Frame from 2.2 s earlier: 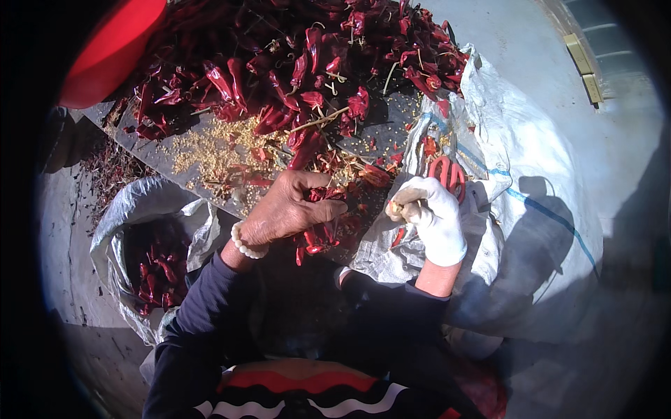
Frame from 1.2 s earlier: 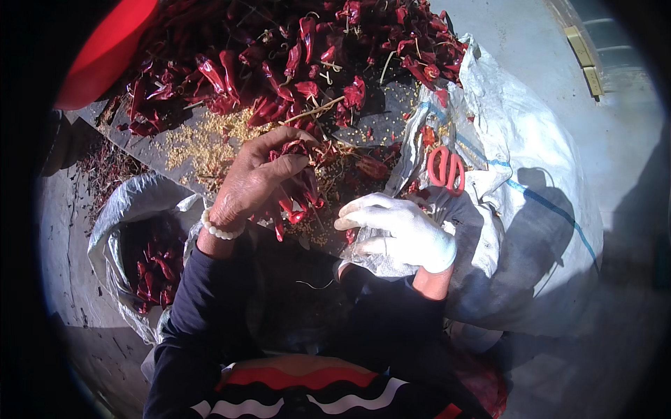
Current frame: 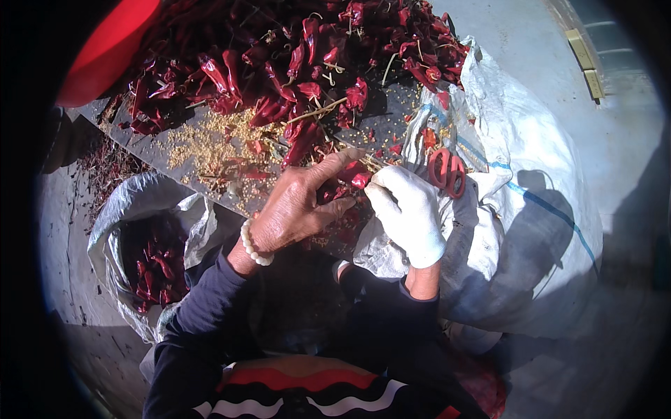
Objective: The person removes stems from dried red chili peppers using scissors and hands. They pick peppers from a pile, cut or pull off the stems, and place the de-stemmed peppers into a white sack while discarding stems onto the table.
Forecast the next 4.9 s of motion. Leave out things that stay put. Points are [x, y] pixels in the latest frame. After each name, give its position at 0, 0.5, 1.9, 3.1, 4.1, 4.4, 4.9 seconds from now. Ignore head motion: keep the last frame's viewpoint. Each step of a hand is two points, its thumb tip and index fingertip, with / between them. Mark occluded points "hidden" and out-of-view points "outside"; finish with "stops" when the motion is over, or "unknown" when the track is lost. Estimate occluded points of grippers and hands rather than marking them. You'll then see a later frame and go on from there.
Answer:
red-handled scissors: [446, 170] [446, 170] [446, 170] [482, 168] [365, 194] [360, 196] [353, 196]
bunch of dried red chili peppers: [333, 194] [330, 220] [303, 216] [312, 203] [282, 192] [280, 190] [280, 183]
dried red chili pepper: [355, 176] [337, 186] hidden hidden hidden hidden hidden
left hand: [347, 203]/[357, 157] [355, 198]/[351, 193] [322, 197]/[320, 191] [324, 170]/[329, 167] [299, 173]/[299, 169] [295, 172]/[297, 169] [280, 166]/[289, 156]
right hand: [373, 185]/[379, 182] [358, 195]/[366, 164] [457, 205]/[412, 194] [462, 169]/[475, 160] [374, 216]/[388, 185] [368, 218]/[381, 188] [344, 222]/[375, 194]

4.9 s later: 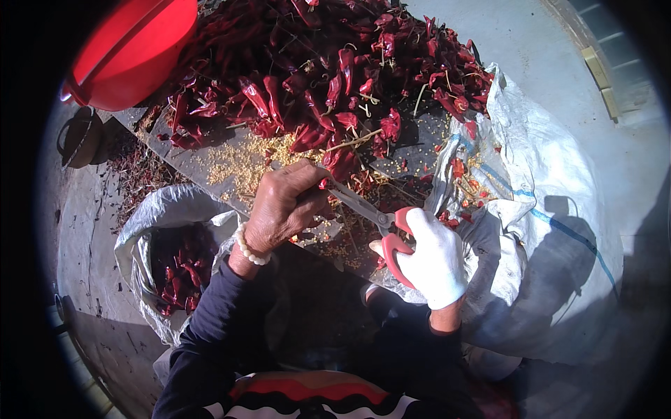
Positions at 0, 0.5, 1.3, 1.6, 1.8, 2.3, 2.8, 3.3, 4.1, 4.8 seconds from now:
red-handled scissors: [386, 223] [363, 232] [459, 213] stops
bunch of dried red chili peppers: [317, 207] [316, 189] [296, 199] [306, 220] [310, 223] [357, 238] [351, 235] [348, 220] [303, 191] [314, 201]
red chili pepper with long stalk: [342, 163] [342, 163] [342, 163] [390, 157] [416, 154] [449, 158] [386, 209] [357, 193] hidden hidden
left hand: [317, 191]/[326, 182] [310, 180]/[313, 167] [283, 148]/[289, 144] [320, 178]/[324, 177] [329, 185]/[330, 185] [374, 205]/[374, 208] [352, 185]/[367, 178] [360, 198]/[352, 197] [304, 161]/[311, 139] [321, 166]/[327, 164]
right hand: [375, 246]/[405, 221] [345, 245]/[366, 237] [410, 183]/[414, 175] [344, 178]/[336, 171] [420, 159]/[420, 147] [438, 164]/[442, 151] [367, 205]/[368, 188] [360, 189]/[372, 177] [446, 209]/[428, 204] [393, 154]/[394, 148]

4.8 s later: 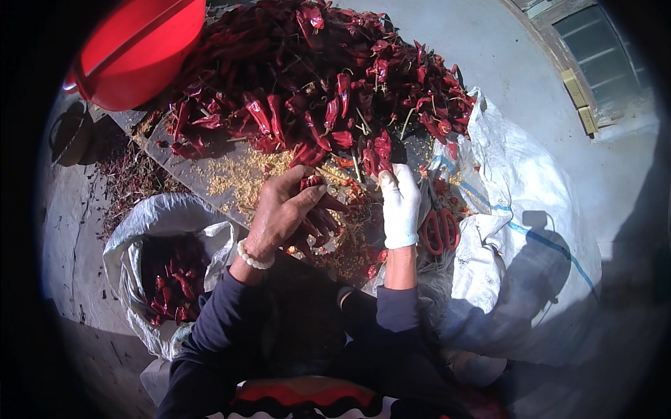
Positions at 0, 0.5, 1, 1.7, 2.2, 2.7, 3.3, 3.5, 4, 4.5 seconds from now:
bunch of dried red chili peppers: [315, 215] [336, 239] [336, 241] [332, 236] [328, 236] [310, 226] [331, 238] [336, 239] [331, 224] [338, 235]
dark red chili pepper: [384, 153] [346, 212] [336, 222] [331, 210] hidden hidden hidden hidden hidden hidden
wrinkled red chili pepper: [370, 158] [370, 158] [370, 158] [370, 158] [370, 158] [370, 158] [384, 153] [393, 158] [326, 191] [337, 209]
left hand: [322, 183]/[326, 181] [361, 233]/[348, 209] [352, 233]/[340, 220] [337, 232]/[321, 226] [338, 217]/[329, 218] [313, 184]/[316, 185] [336, 204]/[343, 202] [344, 204]/[345, 205] [348, 198]/[342, 184] [354, 225]/[349, 207]
right hand: [383, 173]/[385, 167] [354, 218]/[358, 190] [349, 215]/[353, 209] [351, 200]/[342, 205] [381, 184]/[373, 185] [368, 211]/[376, 201] [391, 160]/[388, 145] [396, 162]/[403, 156] [344, 210]/[348, 200] [350, 206]/[352, 194]

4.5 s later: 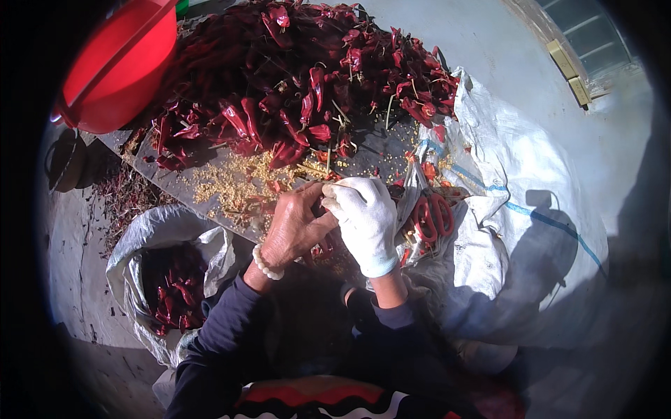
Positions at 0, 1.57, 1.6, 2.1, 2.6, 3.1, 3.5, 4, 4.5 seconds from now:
bunch of dried red chili peppers: [323, 230] [299, 213] [301, 212] [326, 220] [324, 230] [285, 204] [282, 205] [323, 216] [291, 206]
small dried red chili pepper: [345, 146] [361, 163] [362, 165] [325, 188] [320, 203] hidden hidden hidden hidden
left hand: [338, 219]/[332, 201] [305, 187]/[301, 177] [309, 190]/[304, 180] [339, 193]/[334, 189] [333, 215]/[331, 204] [290, 179]/[295, 170] [281, 178]/[282, 167] [342, 200]/[334, 189] [302, 178]/[297, 176]
right hand: [331, 200]/[331, 188] [359, 166]/[366, 161] [360, 170]/[366, 164] [351, 199]/[341, 179] [337, 197]/[344, 191] [356, 173]/[355, 157] [352, 175]/[356, 167] [342, 205]/[347, 193] [324, 137]/[327, 126]

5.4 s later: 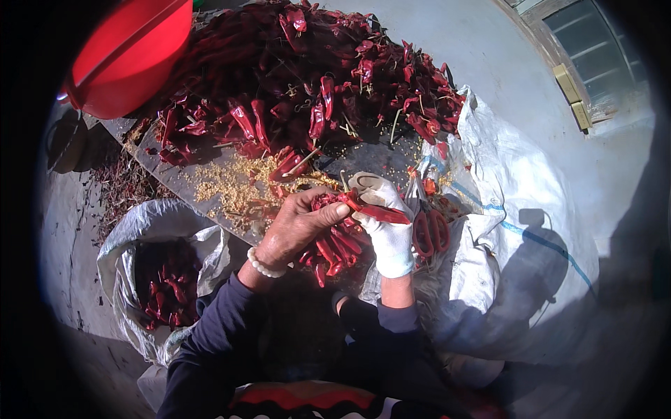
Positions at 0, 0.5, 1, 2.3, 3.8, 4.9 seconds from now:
bunch of dried red chili peppers: [331, 243] [330, 240] [328, 245] [322, 291] [311, 232] [318, 225]
long red chili pepper: [379, 213] [365, 226] [335, 215] hidden hidden hidden
broad red chili pepper: [290, 164] [290, 164] [290, 164] [282, 164] [298, 208] hidden
left hand: [345, 209]/[347, 205] [343, 211]/[346, 199] [342, 225]/[338, 210] [334, 287]/[341, 273] [328, 219]/[323, 214] [331, 201]/[324, 194]
right hand: [351, 210]/[360, 196] [371, 213]/[364, 195] [338, 205]/[343, 198] [301, 186]/[299, 168] [332, 217]/[330, 207] [350, 215]/[341, 184]

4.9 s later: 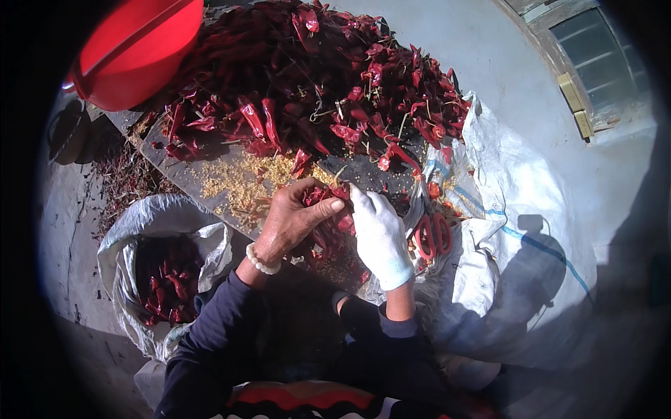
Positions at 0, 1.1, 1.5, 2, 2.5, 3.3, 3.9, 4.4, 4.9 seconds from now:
bunch of dried red chili peppers: [327, 225] [340, 231] [310, 213] [305, 210] [320, 214] [324, 220] [336, 227] [336, 222] [317, 206]
curved red chili pepper: [404, 157] [404, 157] [404, 157] [404, 157] [404, 151] [336, 203] [342, 215] [348, 213] hidden
left hand: [341, 201]/[333, 195] [348, 233]/[346, 219] [318, 197]/[310, 181] [313, 195]/[302, 177] [331, 198]/[325, 187] [341, 212]/[333, 194] [340, 227]/[339, 210] [334, 219]/[335, 207] [322, 197]/[312, 180]
right hand: [358, 216]/[351, 185] [402, 191]/[392, 194] [398, 210]/[391, 202] [387, 189]/[380, 182] [400, 157]/[408, 152] [342, 209]/[354, 188] [354, 203]/[353, 207] [413, 190]/[401, 187] [394, 168]/[394, 153]

